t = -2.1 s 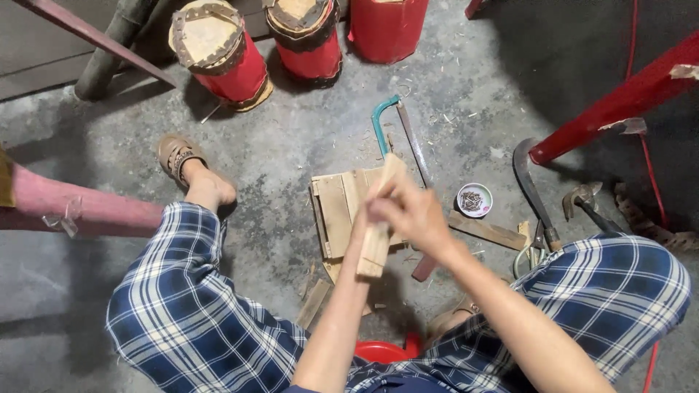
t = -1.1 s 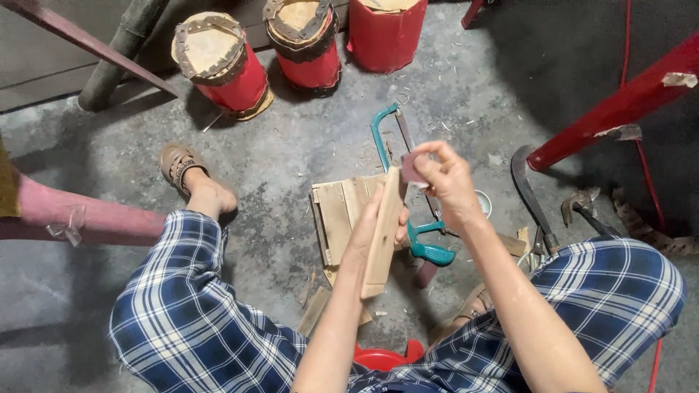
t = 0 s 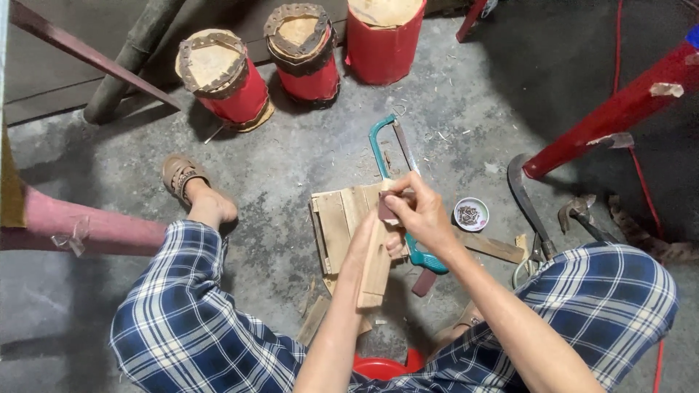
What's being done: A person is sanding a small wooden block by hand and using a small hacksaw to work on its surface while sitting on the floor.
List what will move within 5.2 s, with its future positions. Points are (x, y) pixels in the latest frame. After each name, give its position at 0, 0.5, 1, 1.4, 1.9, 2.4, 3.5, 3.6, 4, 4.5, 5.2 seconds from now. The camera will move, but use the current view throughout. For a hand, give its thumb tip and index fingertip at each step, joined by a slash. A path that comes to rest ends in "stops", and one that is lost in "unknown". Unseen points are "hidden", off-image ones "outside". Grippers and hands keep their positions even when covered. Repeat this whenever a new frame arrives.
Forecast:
small piece of reddish sandpaper: (388, 206) (392, 205) (401, 189) (387, 207) (400, 189) (379, 215) (418, 174) (412, 179) (398, 192) (399, 194) (402, 188)
left hand: (375, 190)/(396, 215) (380, 195)/(395, 214) (388, 192)/(405, 219) (373, 190)/(391, 216) (390, 196)/(402, 216) (386, 200)/(399, 212) (365, 189)/(386, 191) (372, 192)/(379, 182) (383, 196)/(374, 174) (386, 196)/(378, 172) (386, 197)/(380, 175)
right hand: (386, 200)/(389, 191) (389, 196)/(391, 187) (406, 183)/(408, 178) (390, 194)/(392, 189) (405, 182)/(409, 178) (378, 207)/(381, 200) (423, 166)/(427, 165) (416, 168)/(419, 166) (397, 182)/(404, 177) (397, 183)/(404, 178) (403, 173)/(409, 173)

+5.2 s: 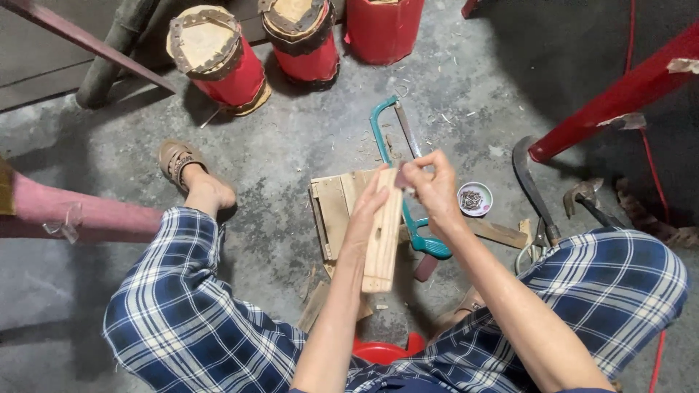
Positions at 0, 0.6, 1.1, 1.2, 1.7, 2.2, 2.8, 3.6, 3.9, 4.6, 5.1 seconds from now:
small piece of reddish sandpaper: (404, 177) (388, 200) (399, 185) (401, 184) (404, 179) stops
left hand: (387, 187)/(381, 164) (373, 185)/(367, 162) (385, 191)/(377, 168) (388, 192)/(381, 165) (389, 189)/(382, 163) (390, 187)/(382, 165) stops
right hand: (404, 162)/(411, 162) (385, 190)/(391, 186) (401, 176)/(406, 173) (402, 174)/(407, 172) (406, 168)/(413, 165) (406, 164)/(413, 163) (410, 161)/(417, 160) (408, 161)/(412, 161) stops

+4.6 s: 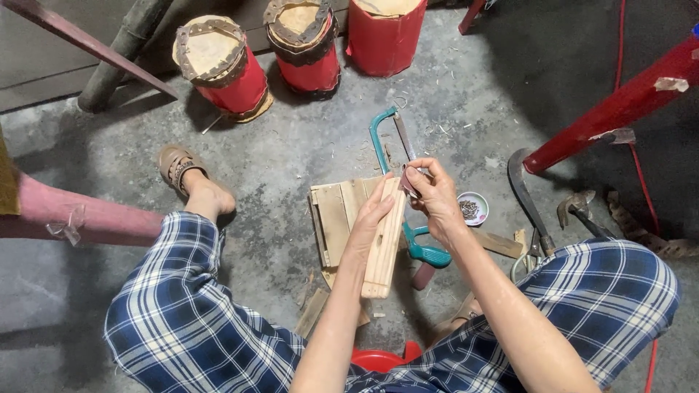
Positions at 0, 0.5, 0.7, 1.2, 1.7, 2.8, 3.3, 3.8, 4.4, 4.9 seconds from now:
small wooden block: (386, 238) (385, 237) (384, 238) (385, 237) (380, 235) (381, 238) (370, 227) (355, 220) (387, 237) (375, 227)
small piece of reddish sandpaper: (408, 181) (408, 182) (407, 182) (403, 185) (397, 195) (400, 185) (384, 209) (368, 260) (406, 185) (396, 198)
left hand: (392, 197)/(387, 172) (391, 197)/(386, 173) (391, 197)/(386, 173) (390, 195)/(384, 172) (384, 194)/(378, 171) (387, 194)/(382, 174) (371, 191)/(363, 168) (346, 184)/(338, 168) (391, 193)/(388, 170) (372, 188)/(370, 170)
right hand: (408, 167)/(411, 164) (407, 168)/(410, 165) (406, 169)/(410, 166) (403, 175)/(410, 169) (391, 186)/(397, 179) (397, 175)/(403, 172) (379, 204)/(382, 198) (359, 261)/(360, 249) (406, 171)/(410, 165) (388, 189)/(393, 182)

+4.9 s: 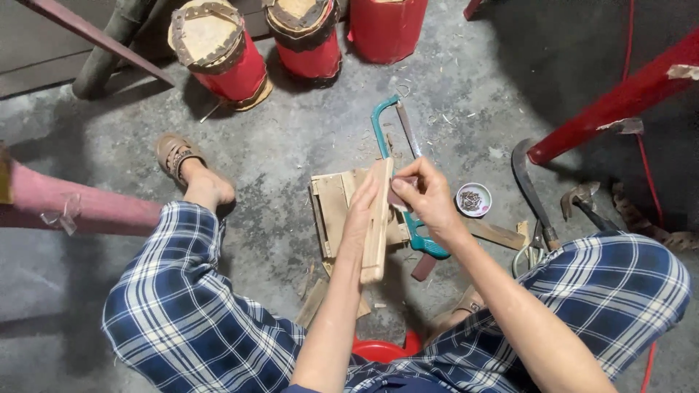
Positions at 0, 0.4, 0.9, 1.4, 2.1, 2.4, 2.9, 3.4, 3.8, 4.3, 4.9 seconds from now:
small wooden block: (378, 222) (381, 226) (384, 229) (388, 231) (377, 229) (379, 233) (403, 214) (404, 227) (406, 225) (400, 232) (399, 231)
small piece of reddish sandpaper: (399, 192) (398, 196) (401, 191) (407, 181) (428, 163) (413, 185) (426, 165) (418, 171) (418, 173) (413, 180) (417, 171)
left hand: (375, 182)/(373, 163) (384, 184)/(376, 159) (386, 182)/(380, 162) (392, 187)/(386, 164) (385, 189)/(406, 175) (377, 174)/(411, 201) (392, 179)/(427, 210) (397, 183)/(427, 212) (402, 187)/(425, 211) (397, 194)/(419, 200) (398, 199)/(415, 196)
right hand: (391, 184)/(396, 176) (391, 188)/(396, 180) (396, 181)/(401, 178) (400, 172)/(409, 169) (426, 144)/(426, 148) (404, 169)/(408, 168) (423, 147)/(428, 144) (415, 157)/(424, 155) (422, 160)/(422, 160) (417, 169)/(413, 167) (423, 161)/(420, 159)

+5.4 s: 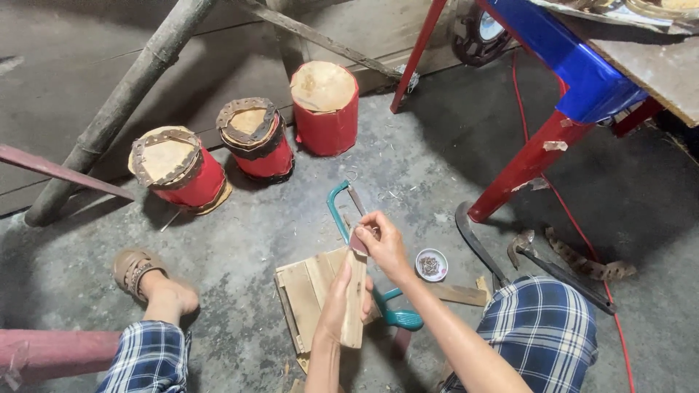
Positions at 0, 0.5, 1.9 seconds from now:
small wooden block: (354, 299) (332, 281) (321, 284)
small piece of reddish sandpaper: (360, 240) (348, 269) (341, 256)
left hand: (346, 266)/(362, 255) (338, 264)/(336, 250) (307, 259)/(328, 253)
right hand: (360, 232)/(362, 225) (342, 260)/(346, 256) (336, 263)/(334, 262)

